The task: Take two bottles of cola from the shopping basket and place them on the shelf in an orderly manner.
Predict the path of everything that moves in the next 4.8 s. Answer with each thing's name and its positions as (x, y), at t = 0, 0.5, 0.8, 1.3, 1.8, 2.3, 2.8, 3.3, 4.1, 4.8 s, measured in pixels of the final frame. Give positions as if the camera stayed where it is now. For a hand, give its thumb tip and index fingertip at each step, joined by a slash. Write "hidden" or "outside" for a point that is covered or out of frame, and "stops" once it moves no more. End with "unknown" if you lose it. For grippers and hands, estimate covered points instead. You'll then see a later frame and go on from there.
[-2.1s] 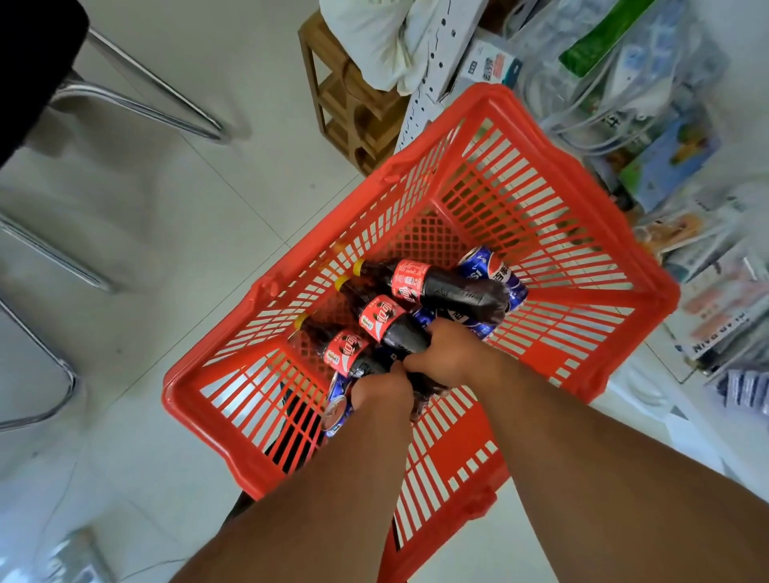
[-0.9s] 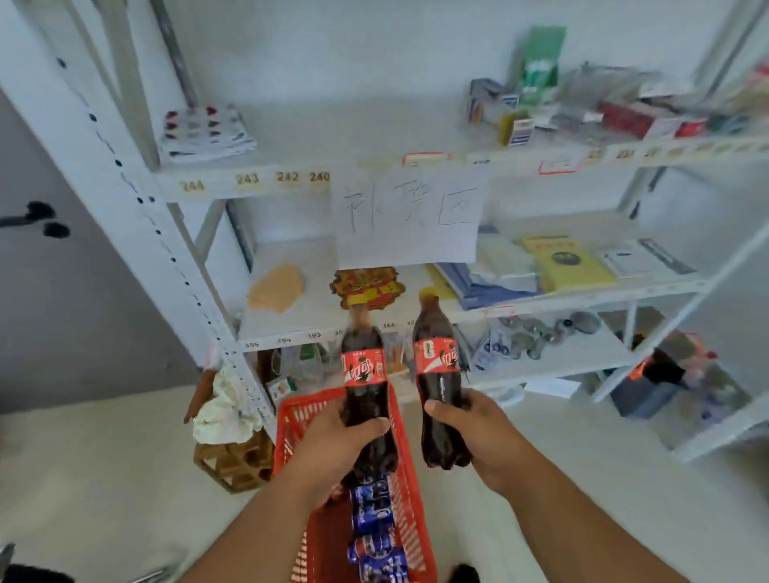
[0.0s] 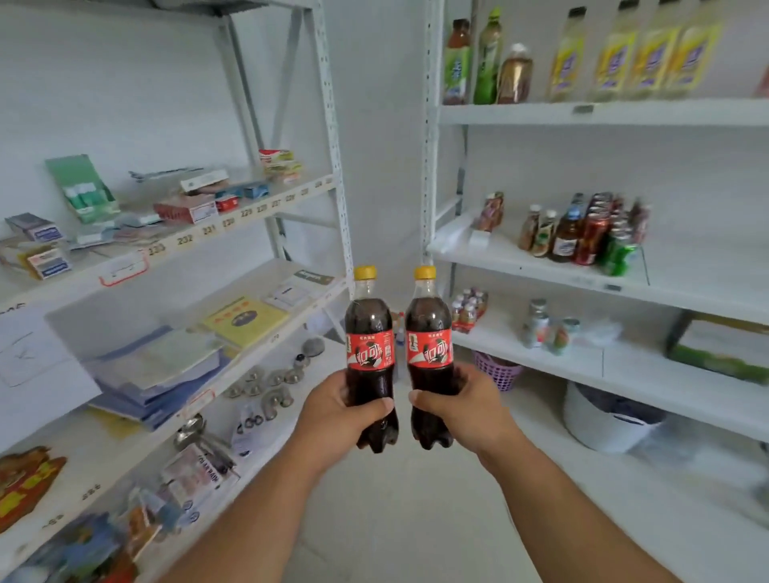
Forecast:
cola bottle with yellow cap: (370, 358) (545, 321) (594, 306) (653, 280) (741, 268) (760, 260) (744, 244) (742, 236) (710, 232) (696, 232)
cola bottle with yellow cap: (429, 357) (610, 335) (665, 326) (726, 305) outside outside outside outside (747, 243) (724, 240)
left hand: (387, 405)/(378, 383) (554, 366)/(545, 346) (601, 347)/(593, 327) (659, 316)/(652, 297) (751, 304)/(736, 288) (763, 294)/(751, 279) (748, 272)/(735, 260) (745, 264)/(734, 252) (710, 256)/(707, 244) (698, 254)/(694, 241)
right hand: (411, 396)/(424, 385) (583, 357)/(599, 350) (636, 342)/(657, 338) (691, 318)/(714, 320) outside outside outside outside (733, 255)/(747, 253) (713, 250)/(727, 245)

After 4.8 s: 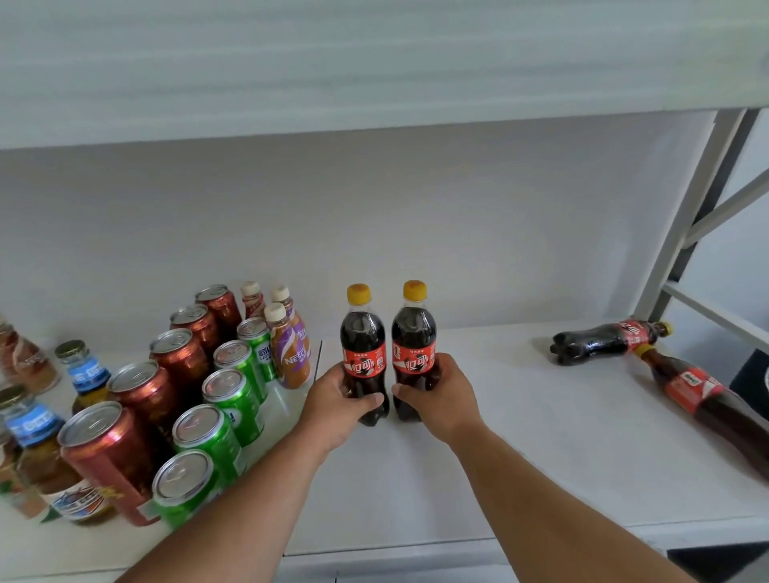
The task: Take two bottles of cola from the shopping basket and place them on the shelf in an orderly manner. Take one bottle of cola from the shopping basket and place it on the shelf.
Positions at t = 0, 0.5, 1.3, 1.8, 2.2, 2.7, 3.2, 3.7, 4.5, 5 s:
cola bottle with yellow cap: (364, 356) (364, 351) (366, 324) (366, 322) (365, 320) (365, 320) (365, 320) hidden hidden hidden
cola bottle with yellow cap: (413, 352) (411, 349) (405, 321) (404, 320) (404, 316) (404, 316) (404, 316) hidden hidden hidden
left hand: (381, 398)/(369, 368) (379, 402)/(367, 373) (376, 372)/(365, 350) (371, 372)/(342, 349) (369, 392)/(342, 358) (344, 511)/(286, 468) outside unknown
right hand: (397, 388)/(419, 364) (402, 399)/(421, 370) (405, 364)/(411, 346) (411, 374)/(434, 349) (393, 390)/(416, 359) (374, 486)/(375, 416) outside unknown

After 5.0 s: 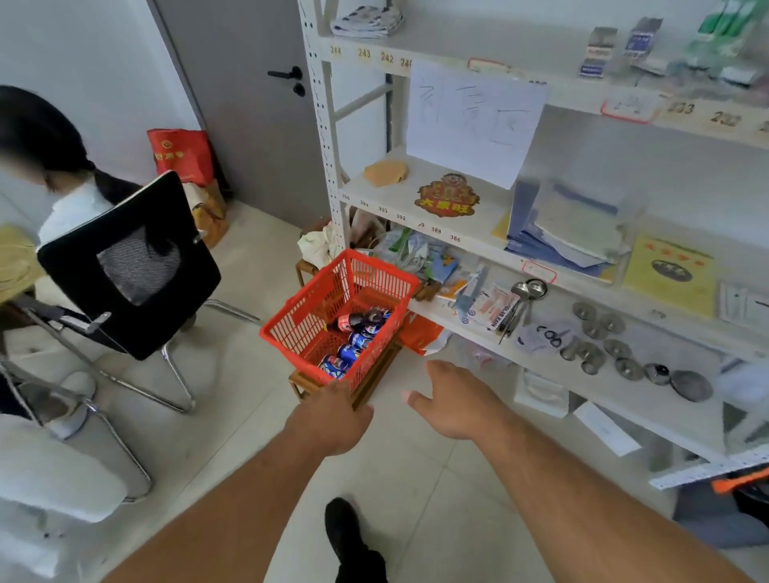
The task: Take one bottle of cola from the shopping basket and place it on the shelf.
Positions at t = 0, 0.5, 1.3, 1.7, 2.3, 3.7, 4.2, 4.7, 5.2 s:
cola bottle with yellow cap: (356, 321) (356, 321) (356, 321) (356, 321) (356, 322) (357, 214) (449, 177) (668, 251) outside
left hand: (370, 404)/(349, 394) (335, 319)/(327, 326) (362, 294)/(356, 317) (365, 318)/(367, 319) (366, 320)/(371, 322) (355, 240)/(351, 234) (429, 212)/(435, 202) (621, 296)/(636, 280) outside
right hand: (406, 390)/(431, 367) (360, 304)/(378, 297) (364, 272)/(372, 275) (360, 302)/(365, 305) (357, 310)/(367, 316) (347, 214)/(349, 215) (433, 178)/(439, 176) (646, 249)/(653, 244) outside

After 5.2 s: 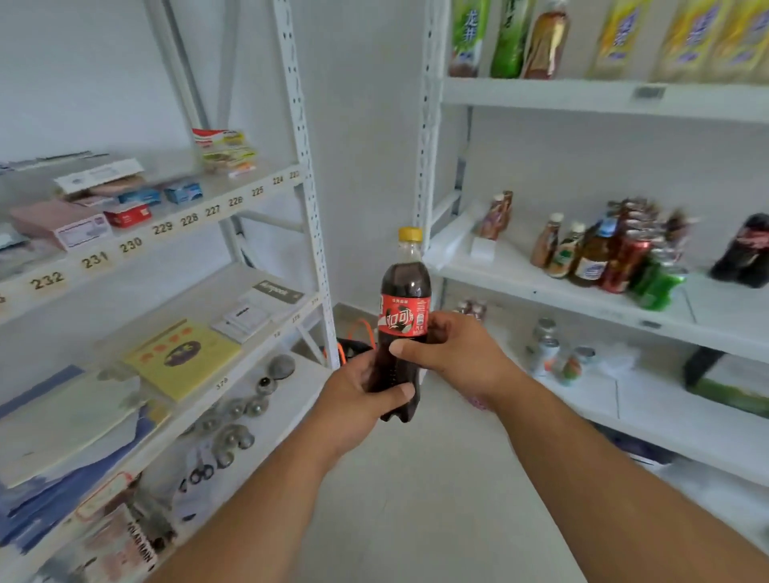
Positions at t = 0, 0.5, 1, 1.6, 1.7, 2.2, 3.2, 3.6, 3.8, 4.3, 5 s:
cola bottle with yellow cap: (402, 325) (607, 340) outside outside outside outside outside outside outside (760, 262) (761, 259)
left hand: (407, 389)/(403, 362) (588, 411)/(587, 373) outside outside outside outside outside outside/(763, 290) outside/(753, 286) (757, 297)/(744, 280) (736, 280)/(750, 270)
right hand: (394, 348)/(395, 330) (593, 364)/(592, 340) outside outside outside outside outside outside outside (762, 276)/(762, 261) (766, 274)/(768, 258)

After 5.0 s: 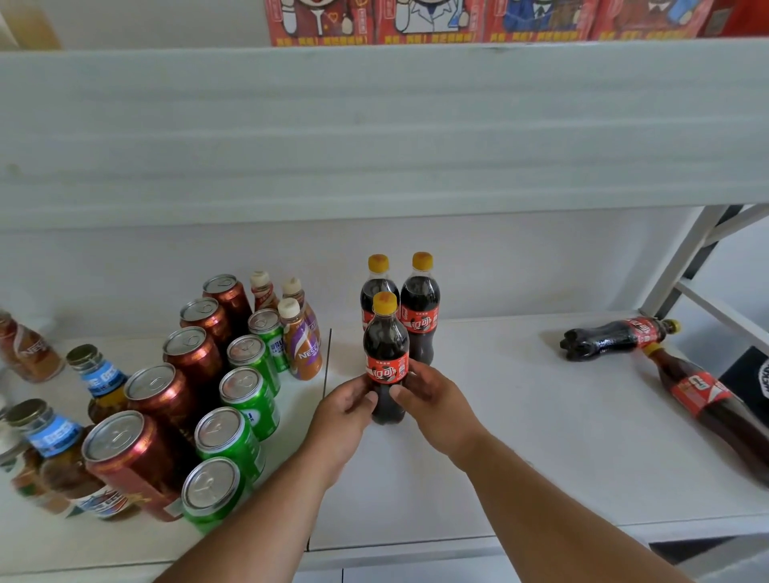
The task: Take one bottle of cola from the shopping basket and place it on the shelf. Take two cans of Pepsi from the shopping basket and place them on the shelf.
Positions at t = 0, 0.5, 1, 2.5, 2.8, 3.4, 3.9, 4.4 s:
left hand: (373, 397)/(384, 374) (369, 382)/(379, 361) (370, 387)/(377, 364) unknown
right hand: (394, 389)/(392, 359) (390, 374)/(388, 353) (393, 381)/(406, 362) unknown

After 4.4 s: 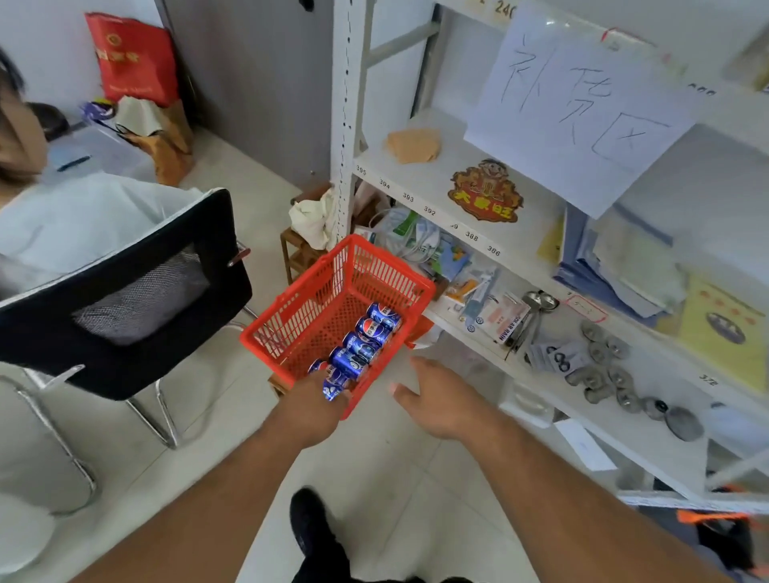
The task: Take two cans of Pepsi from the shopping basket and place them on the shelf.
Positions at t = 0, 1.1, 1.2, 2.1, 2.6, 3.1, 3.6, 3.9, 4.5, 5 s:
blue Pepsi can: (324, 377) (324, 377) (324, 377) (320, 385) (321, 371) (308, 364) (310, 355) (326, 321) (393, 253) (545, 315)
blue Pepsi can: (338, 374) (338, 374) (338, 374) (338, 374) (338, 374) (323, 377) (330, 350) (355, 315) (438, 276) (604, 373)
left hand: (347, 392)/(343, 385) (345, 361)/(341, 366) (342, 364)/(338, 369) (342, 383)/(322, 407) (339, 365)/(321, 389) (327, 363)/(318, 373) (329, 355)/(319, 362) (344, 327)/(332, 327) (404, 269)/(396, 260) (543, 349)/(556, 313)
right hand: (397, 383)/(409, 358) (359, 345)/(363, 336) (356, 348)/(360, 339) (357, 365)/(357, 359) (349, 363)/(353, 357) (319, 372)/(325, 360) (322, 349)/(328, 342) (344, 308)/(349, 309) (427, 255)/(431, 266) (587, 354)/(621, 349)

